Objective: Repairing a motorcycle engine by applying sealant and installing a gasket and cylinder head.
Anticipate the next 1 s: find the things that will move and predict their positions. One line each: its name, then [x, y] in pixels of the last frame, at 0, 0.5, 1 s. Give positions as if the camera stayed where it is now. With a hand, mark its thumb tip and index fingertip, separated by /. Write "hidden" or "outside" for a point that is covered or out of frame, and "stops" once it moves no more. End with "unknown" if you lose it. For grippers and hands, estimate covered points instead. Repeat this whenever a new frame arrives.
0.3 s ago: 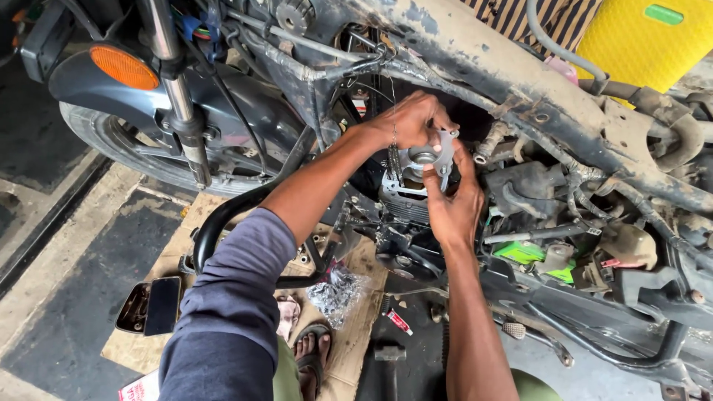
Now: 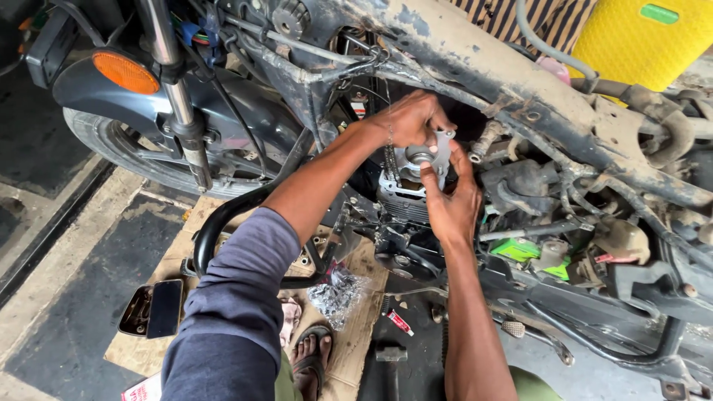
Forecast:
silver metal cylinder head gasket: [427, 155] [422, 160] [412, 153]
left hand: [429, 143]/[452, 129] [424, 151]/[439, 141] [407, 139]/[415, 132]
right hand: [425, 166]/[455, 142] [421, 168]/[455, 148] [407, 184]/[438, 153]

